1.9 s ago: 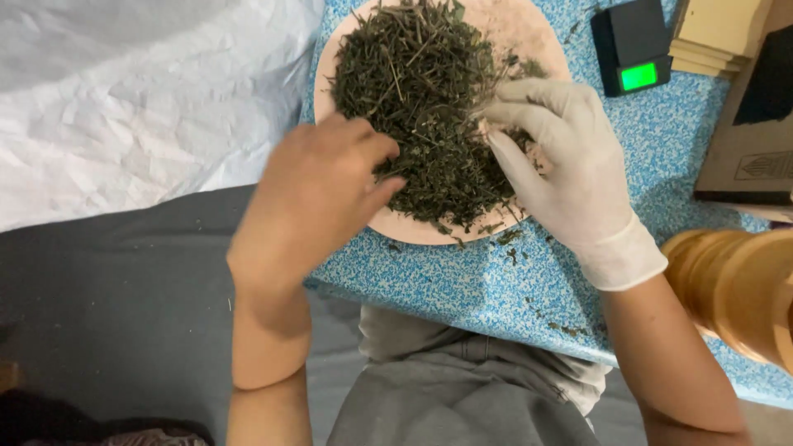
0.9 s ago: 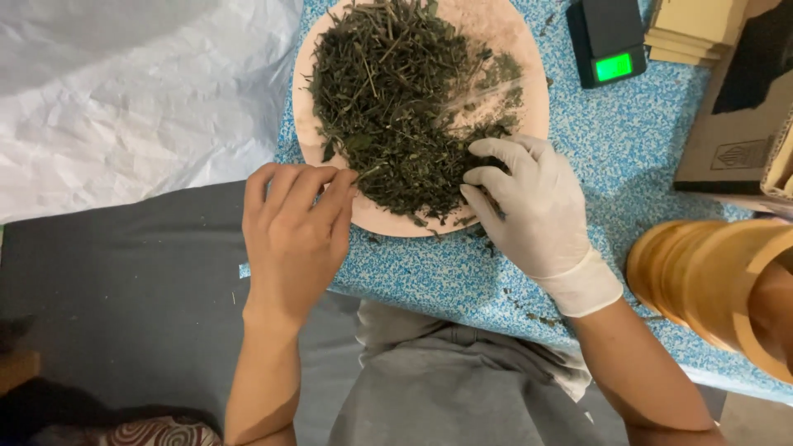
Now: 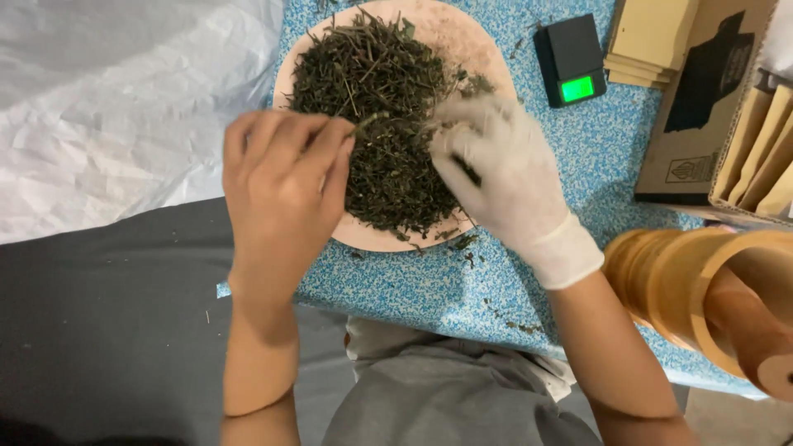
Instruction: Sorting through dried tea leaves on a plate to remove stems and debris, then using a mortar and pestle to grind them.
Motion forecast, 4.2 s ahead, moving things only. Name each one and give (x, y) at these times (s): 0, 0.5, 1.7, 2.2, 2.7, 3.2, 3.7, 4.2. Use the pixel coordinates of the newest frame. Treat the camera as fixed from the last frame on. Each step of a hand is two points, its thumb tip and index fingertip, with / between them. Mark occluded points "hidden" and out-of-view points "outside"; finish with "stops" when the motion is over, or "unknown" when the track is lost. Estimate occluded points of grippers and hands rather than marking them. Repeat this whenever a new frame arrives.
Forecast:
left hand: (344, 127)/(346, 130) (352, 31)/outside (320, 31)/outside (319, 35)/outside (304, 28)/outside (298, 25)/outside (291, 26)/outside (302, 32)/outside
right hand: (431, 147)/(441, 146) (437, 177)/(445, 174) (431, 167)/(444, 165) (449, 159)/(465, 176) (421, 78)/(417, 49) (434, 131)/(456, 141) (448, 83)/(449, 86) (474, 138)/(485, 137)

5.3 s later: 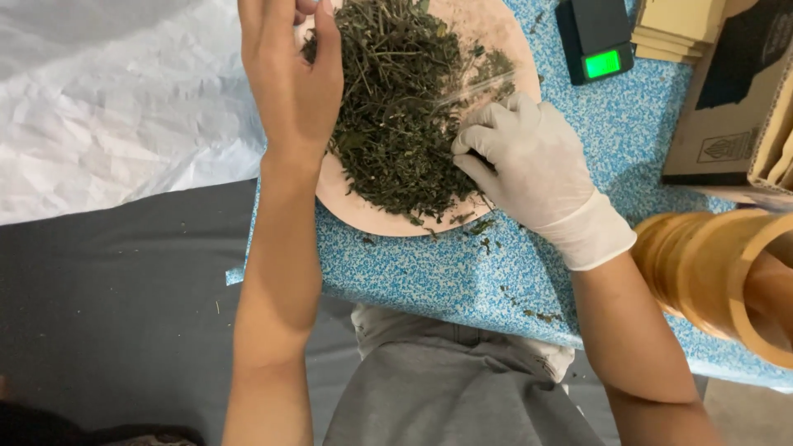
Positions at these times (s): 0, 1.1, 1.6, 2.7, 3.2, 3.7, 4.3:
left hand: (318, 5)/outside (393, 193)/(388, 182) (366, 164)/(366, 156) (409, 210)/(401, 214) (340, 90)/(337, 60) (354, 143)/(357, 120) (403, 186)/(400, 158)
right hand: (453, 150)/(466, 149) (482, 199)/(514, 196) (491, 195)/(511, 203) (450, 147)/(457, 141) (400, 131)/(378, 128) (389, 128)/(388, 129) (421, 139)/(419, 124)

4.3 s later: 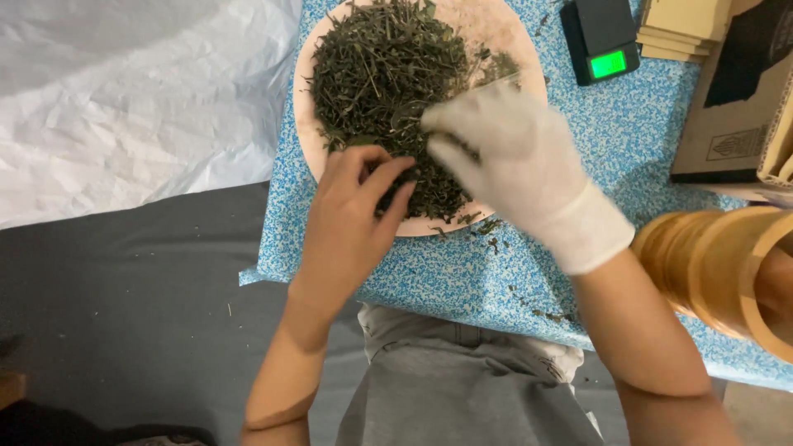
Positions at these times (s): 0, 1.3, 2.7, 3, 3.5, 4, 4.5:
left hand: (412, 184)/(409, 157) (436, 164)/(439, 148) (378, 76)/(373, 50) (349, 91)/(350, 70) (359, 101)/(366, 83) stops
right hand: (429, 138)/(427, 123) (462, 159)/(479, 135) (418, 81)/(416, 75) (432, 140)/(435, 147) (452, 134)/(465, 141) (438, 155)/(427, 147) (418, 161)/(424, 157)

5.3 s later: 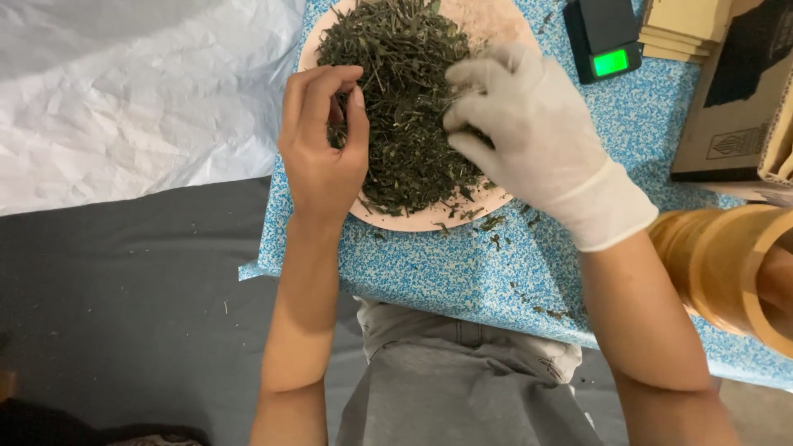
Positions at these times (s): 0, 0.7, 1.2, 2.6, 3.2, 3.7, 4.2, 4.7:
right hand: (450, 132)/(458, 124) (481, 120)/(497, 128) (461, 147)/(474, 136) (435, 68)/(434, 36) (471, 126)/(488, 136) (465, 71)/(472, 41) (522, 138)/(519, 144) (510, 162)/(512, 159)

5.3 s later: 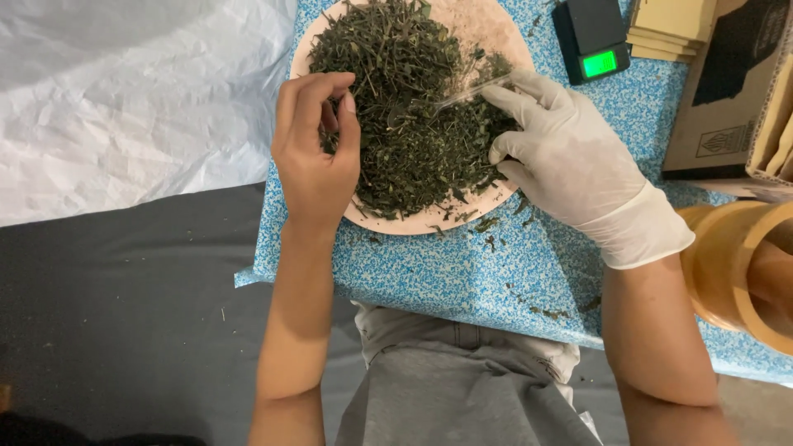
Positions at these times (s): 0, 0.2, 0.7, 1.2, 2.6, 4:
clear plastic spoon: (455, 99) (455, 99) (455, 99) hidden hidden (440, 114)
right hand: (502, 160)/(504, 163) (501, 154)/(511, 167) (464, 98)/(482, 109) (435, 97)/(452, 99) (405, 121)/(410, 114) (442, 143)/(454, 141)

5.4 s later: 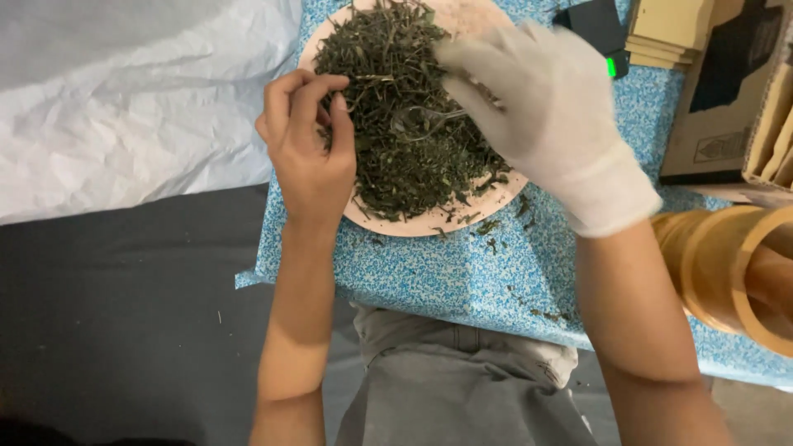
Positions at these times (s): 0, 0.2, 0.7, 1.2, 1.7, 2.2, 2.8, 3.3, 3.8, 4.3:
right hand: (446, 73)/(447, 60) (477, 157)/(492, 164) (486, 171)/(506, 152) (493, 149)/(518, 163) (456, 74)/(462, 66) (457, 133)/(478, 120) (454, 73)/(463, 77) (452, 62)/(445, 36) (486, 136)/(506, 144) (475, 40)/(468, 38)

